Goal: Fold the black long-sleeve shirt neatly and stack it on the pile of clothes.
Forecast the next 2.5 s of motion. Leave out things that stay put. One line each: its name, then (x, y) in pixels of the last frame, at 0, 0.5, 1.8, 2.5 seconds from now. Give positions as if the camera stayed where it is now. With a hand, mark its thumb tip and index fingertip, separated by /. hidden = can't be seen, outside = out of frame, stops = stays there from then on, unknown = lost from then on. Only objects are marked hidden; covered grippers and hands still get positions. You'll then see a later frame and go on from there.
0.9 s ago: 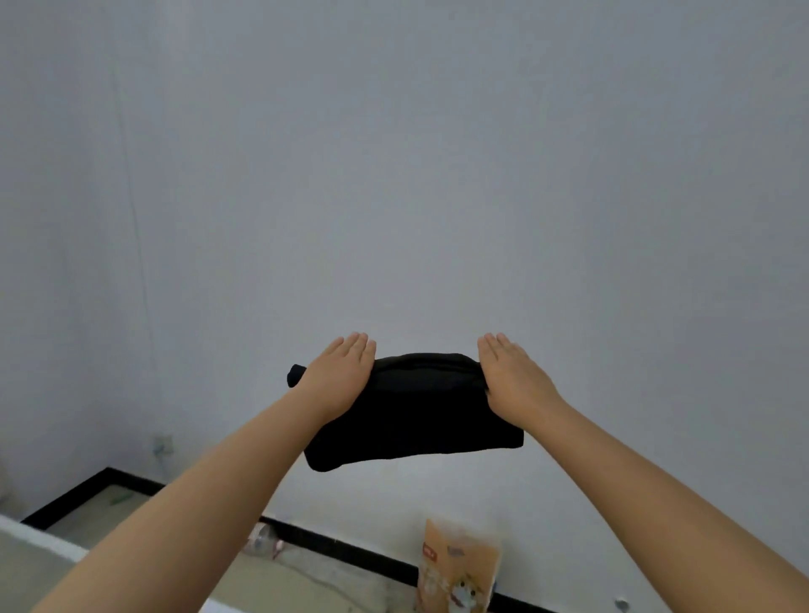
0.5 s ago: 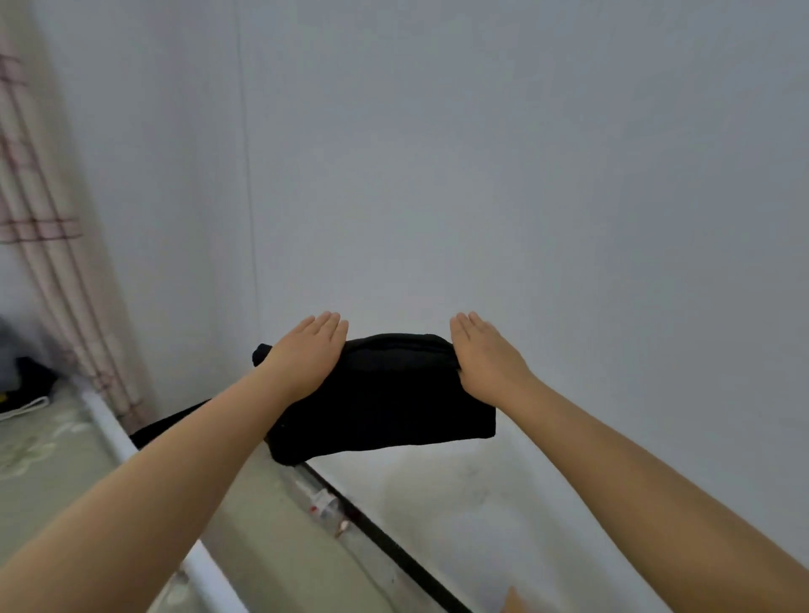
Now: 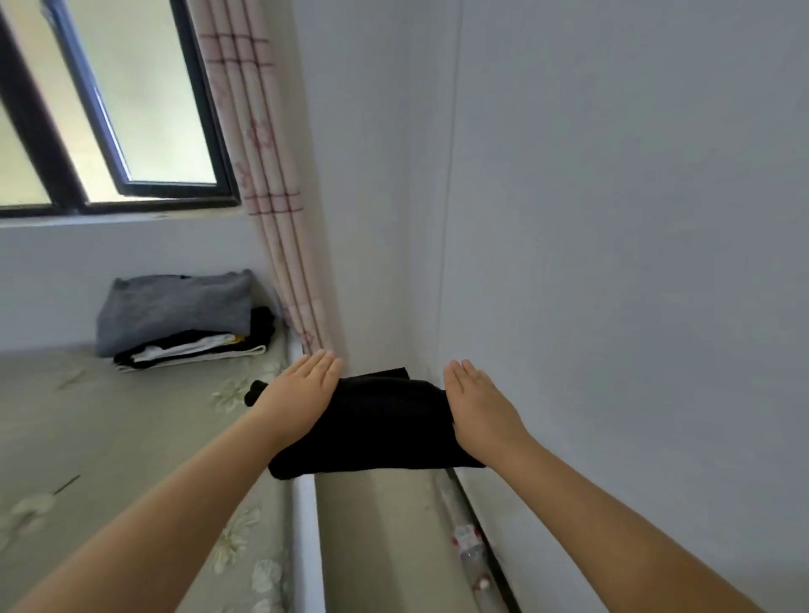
folded black long-sleeve shirt: (373, 425) (283, 294) (164, 273) (167, 290)
left hand: (321, 381)/(341, 343) (240, 276)/(253, 252) (126, 288)/(131, 275) (176, 289)/(157, 287)
right hand: (459, 399)/(445, 351) (337, 268)/(324, 241) (186, 284)/(179, 274) (202, 287)/(195, 286)

